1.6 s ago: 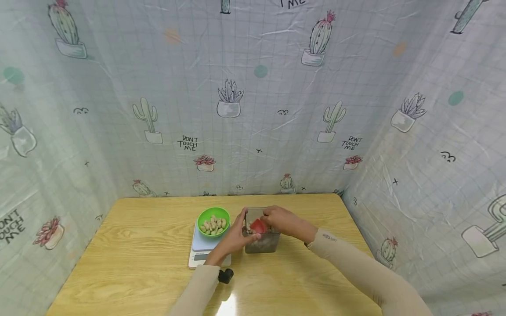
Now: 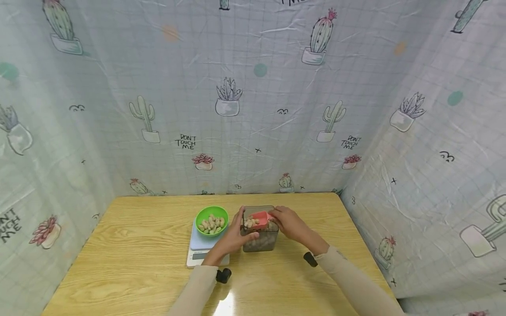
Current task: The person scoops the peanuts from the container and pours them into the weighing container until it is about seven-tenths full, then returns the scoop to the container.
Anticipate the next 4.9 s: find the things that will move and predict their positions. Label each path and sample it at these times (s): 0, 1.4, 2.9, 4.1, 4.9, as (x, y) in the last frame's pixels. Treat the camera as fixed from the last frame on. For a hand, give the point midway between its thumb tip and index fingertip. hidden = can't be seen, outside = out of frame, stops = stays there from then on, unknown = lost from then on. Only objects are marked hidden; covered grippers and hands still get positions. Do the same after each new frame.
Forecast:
red plastic scoop: (261, 219) (267, 215) (253, 202) (226, 213) (230, 204)
left hand: (249, 219) (249, 220) (210, 211) unknown
right hand: (266, 219) (275, 217) (261, 202) (231, 210) (237, 202)

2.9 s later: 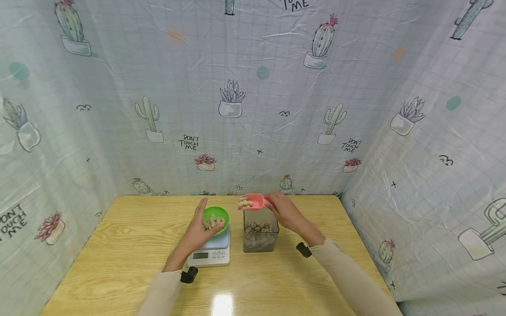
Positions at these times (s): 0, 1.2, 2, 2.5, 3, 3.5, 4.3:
red plastic scoop: (254, 202) (227, 213) (231, 204) (246, 203) (263, 210) (265, 218) (265, 219)
right hand: (262, 203) (232, 210) (238, 203) (256, 204) (273, 211) (274, 216) (269, 215)

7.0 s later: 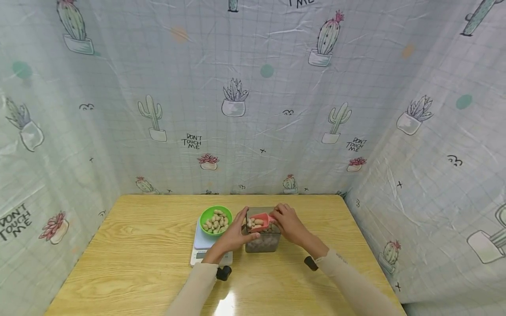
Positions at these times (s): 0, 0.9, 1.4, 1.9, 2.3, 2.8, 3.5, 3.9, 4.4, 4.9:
red plastic scoop: (261, 222) (264, 218) (268, 216) (271, 211) (267, 205) (258, 200) (241, 204) (232, 209) (227, 212) (227, 211)
right hand: (268, 220) (272, 219) (277, 218) (281, 213) (278, 207) (268, 202) (250, 203) (240, 206) (232, 208) (232, 206)

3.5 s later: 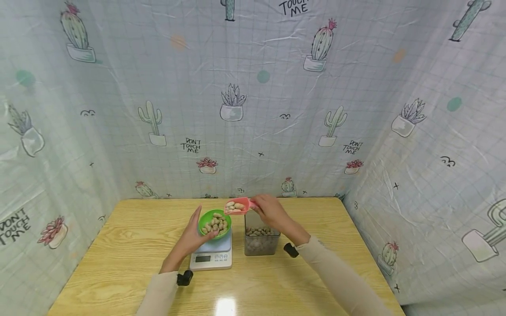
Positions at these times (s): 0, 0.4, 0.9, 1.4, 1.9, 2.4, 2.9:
red plastic scoop: (240, 206) (230, 211) (226, 215) (226, 214) (228, 209) (242, 206) (261, 215)
right hand: (248, 205) (239, 209) (231, 211) (231, 208) (233, 206) (251, 204) (270, 214)

